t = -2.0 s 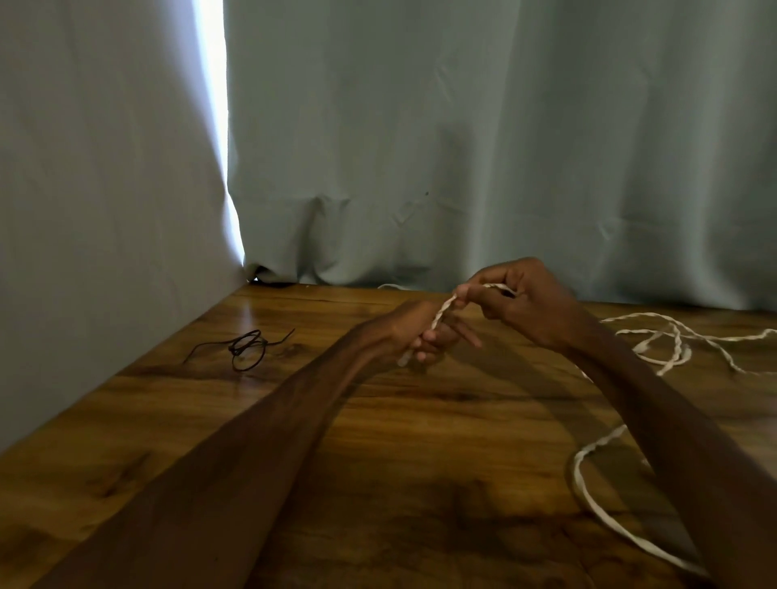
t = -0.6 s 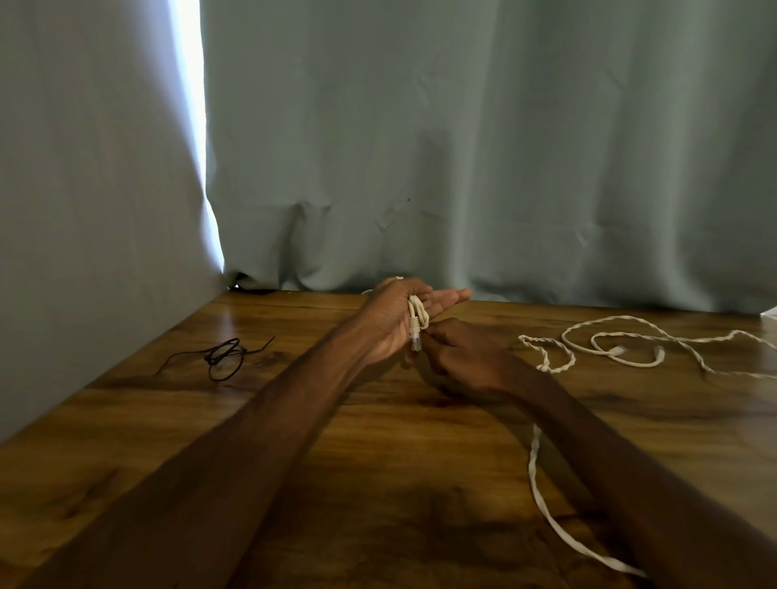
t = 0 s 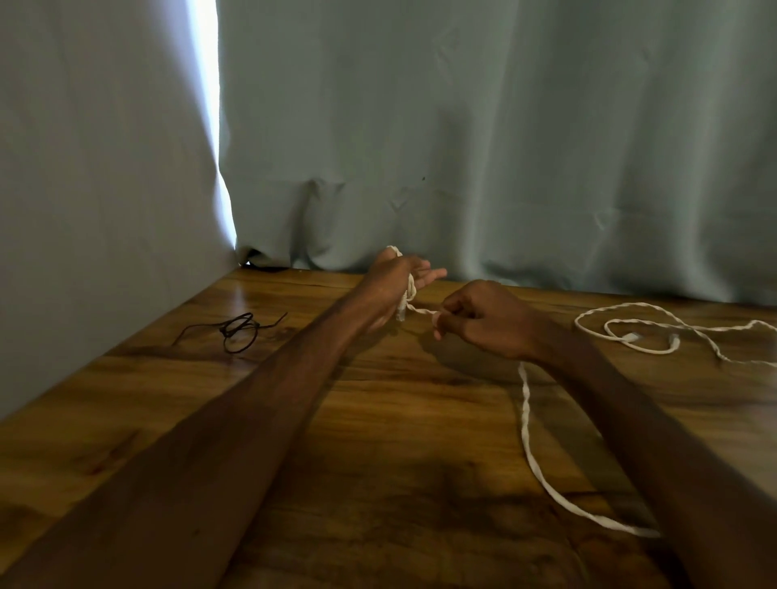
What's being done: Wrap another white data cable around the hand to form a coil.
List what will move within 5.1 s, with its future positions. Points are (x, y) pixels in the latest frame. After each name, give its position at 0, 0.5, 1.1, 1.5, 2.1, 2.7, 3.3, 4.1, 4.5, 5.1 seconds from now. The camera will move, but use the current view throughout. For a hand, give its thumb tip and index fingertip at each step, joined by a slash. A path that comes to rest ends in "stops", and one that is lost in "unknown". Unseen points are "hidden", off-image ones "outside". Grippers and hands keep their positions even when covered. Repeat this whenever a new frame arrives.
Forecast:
white twisted data cable: (410, 298) (456, 276) (436, 259) (478, 287) (463, 239) (489, 259) (527, 237) (418, 307) (471, 293) (440, 265)
left hand: (422, 264)/(424, 262) (454, 258)/(461, 313) (311, 233)/(321, 247) (417, 245)/(429, 270) (430, 247)/(430, 287) (484, 281)/(478, 305) (510, 298)/(501, 314) (413, 253)/(417, 259) (470, 285)/(438, 326) (410, 251)/(412, 272)
right hand: (435, 315)/(434, 338) (467, 279)/(465, 280) (570, 277)/(565, 311) (511, 285)/(501, 291) (497, 242)/(482, 249) (522, 256)/(515, 281) (580, 209)/(566, 223) (436, 289)/(434, 346) (517, 226)/(487, 259) (448, 309)/(437, 322)

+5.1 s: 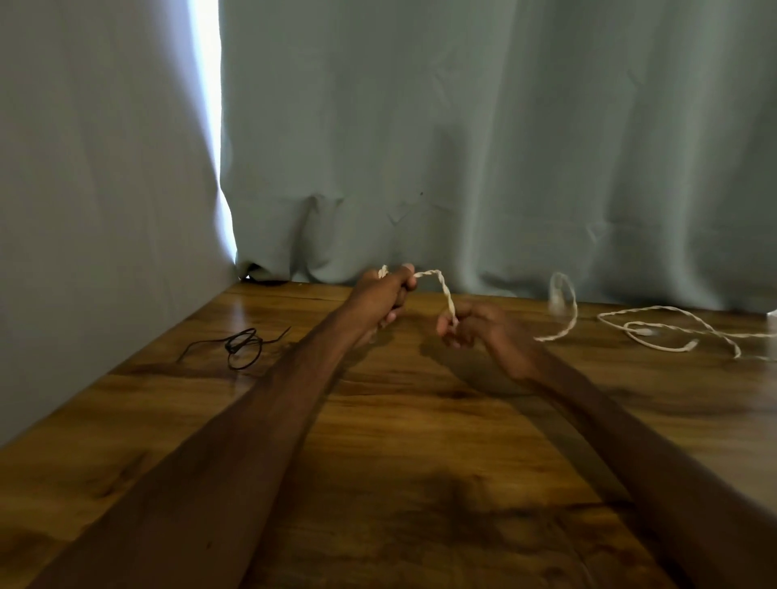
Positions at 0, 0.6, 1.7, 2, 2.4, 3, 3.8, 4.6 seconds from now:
white twisted data cable: (439, 279) (495, 313) (400, 288) (432, 315) (455, 311) (441, 300) (414, 307) (447, 310)
left hand: (410, 266)/(412, 286) (517, 298)/(498, 333) (413, 293)/(421, 298) (457, 287)/(460, 313) (473, 270)/(481, 332) (466, 269)/(493, 277) (421, 280)/(431, 296) (465, 248)/(471, 274)
right hand: (449, 323)/(438, 336) (521, 266)/(510, 275) (430, 325)/(436, 328) (452, 292)/(452, 292) (472, 286)/(470, 290) (449, 314)/(440, 314) (451, 282)/(443, 284) (450, 315)/(437, 329)

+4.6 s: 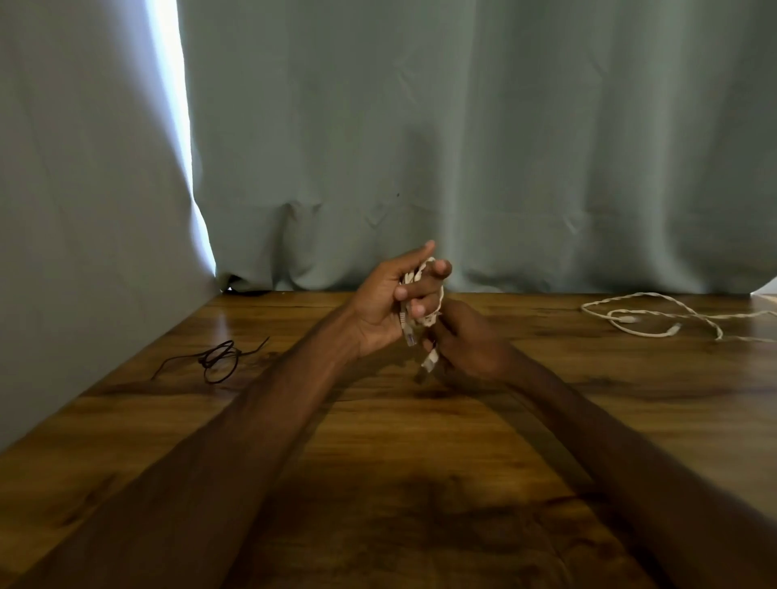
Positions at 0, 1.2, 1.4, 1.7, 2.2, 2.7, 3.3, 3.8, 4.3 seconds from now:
white twisted data cable: (422, 310) (389, 282) (395, 277) (401, 288) (422, 300) (415, 343) (418, 357) (448, 358) (447, 326)
left hand: (436, 246)/(442, 272) (382, 244)/(412, 254) (392, 247)/(411, 258) (406, 244)/(412, 276) (416, 236)/(459, 290) (444, 250)/(451, 334) (429, 249)/(463, 318) (432, 259)/(466, 324) (451, 276)/(470, 313)
right hand: (428, 314)/(416, 329) (393, 314)/(389, 316) (397, 310)/(391, 306) (397, 312)/(396, 304) (412, 314)/(419, 271) (426, 298)/(417, 313) (423, 291)/(422, 295) (449, 277)/(443, 297) (473, 267)/(469, 312)

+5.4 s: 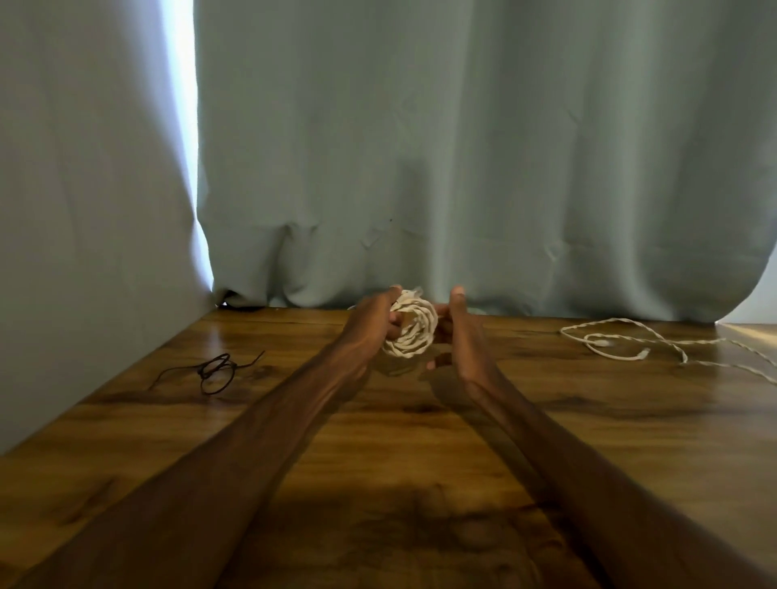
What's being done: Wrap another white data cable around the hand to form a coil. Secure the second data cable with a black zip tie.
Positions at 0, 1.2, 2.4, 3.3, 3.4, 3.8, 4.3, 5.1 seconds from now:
white twisted data cable: (412, 325) (220, 312) (360, 315) (361, 320) (363, 320) (368, 318) (377, 322) (394, 345)
black zip tie: (225, 372) (263, 360) (359, 418) (385, 386) (381, 371) (398, 370) (390, 364) (398, 357)
left hand: (397, 288)/(400, 310) (191, 283)/(208, 305) (340, 280)/(349, 311) (342, 288)/(361, 318) (346, 287)/(365, 318) (353, 284)/(370, 317) (363, 282)/(381, 316) (377, 306)/(394, 320)
right hand: (456, 288)/(413, 317) (289, 356)/(274, 350) (334, 378)/(338, 379) (388, 394)/(375, 385) (397, 386)/(382, 383) (403, 340)/(381, 348) (394, 319)/(369, 312) (404, 311)/(390, 303)

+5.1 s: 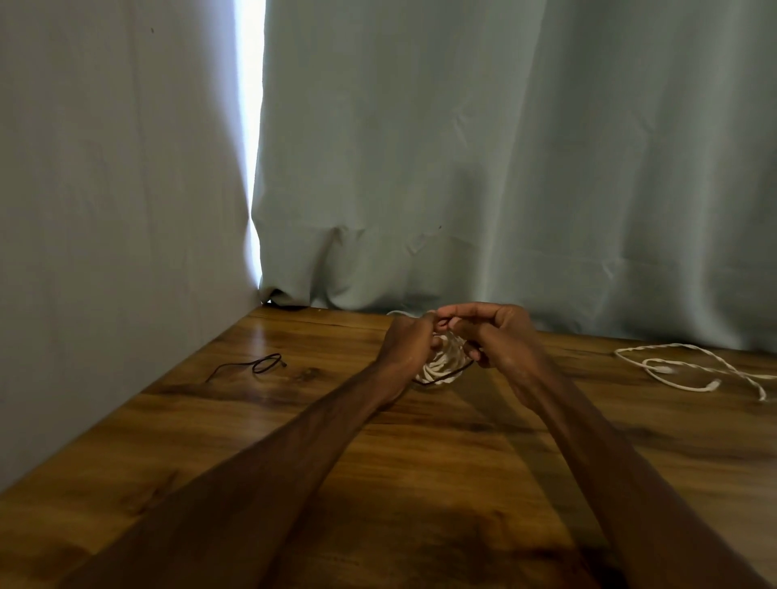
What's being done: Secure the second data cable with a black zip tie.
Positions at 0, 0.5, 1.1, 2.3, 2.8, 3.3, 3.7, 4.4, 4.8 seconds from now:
white twisted data cable: (443, 357) (443, 357) (430, 344) (447, 317) (446, 316) (412, 317) (437, 352) (491, 368) (501, 365)
black zip tie: (454, 373) (455, 378) (439, 355) (441, 356) (444, 343) (416, 360) (440, 297) (485, 283) (492, 310)
left hand: (428, 316)/(445, 332) (429, 322)/(443, 338) (420, 299)/(419, 335) (438, 289)/(432, 311) (436, 291)/(435, 318) (398, 288)/(398, 322) (434, 322)/(426, 348) (481, 328)/(476, 362) (486, 330)/(474, 353)
right hand: (459, 324)/(444, 315) (439, 329)/(444, 327) (437, 330)/(442, 331) (437, 339)/(426, 330) (441, 340)/(433, 336) (429, 334)/(413, 337) (440, 309)/(429, 306) (478, 290)/(473, 294) (477, 321)/(486, 340)

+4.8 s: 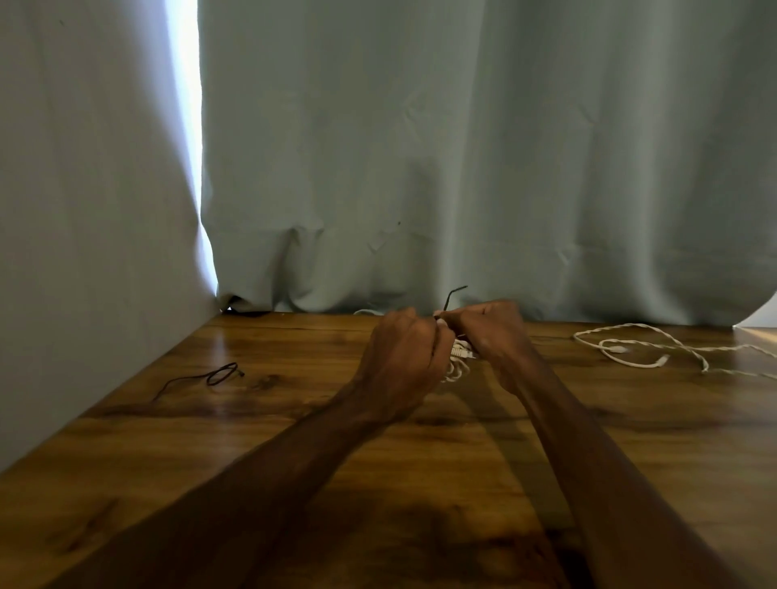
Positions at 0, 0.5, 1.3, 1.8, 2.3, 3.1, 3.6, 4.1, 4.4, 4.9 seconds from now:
white twisted data cable: (458, 357) (473, 366) (468, 373) (390, 329) (409, 307) (411, 352) (423, 357) (437, 353) (452, 358) (436, 361)
black zip tie: (447, 304) (455, 325) (453, 328) (377, 316) (393, 310) (407, 317) (425, 304) (432, 299) (433, 308) (421, 307)
left hand: (440, 324)/(432, 348) (457, 328)/(444, 341) (457, 330)/(449, 346) (361, 291)/(369, 315) (372, 291)/(382, 320) (394, 311)/(390, 337) (412, 315)/(410, 333) (412, 307)/(409, 315) (431, 306)/(422, 329) (414, 312)/(412, 321)
right hand: (432, 315)/(444, 333) (457, 348)/(453, 349) (447, 344)/(442, 355) (406, 313)/(397, 327) (397, 337)/(379, 345) (408, 289)/(404, 307) (425, 304)/(423, 298) (426, 317)/(422, 323) (442, 335)/(440, 337) (432, 317)/(425, 334)

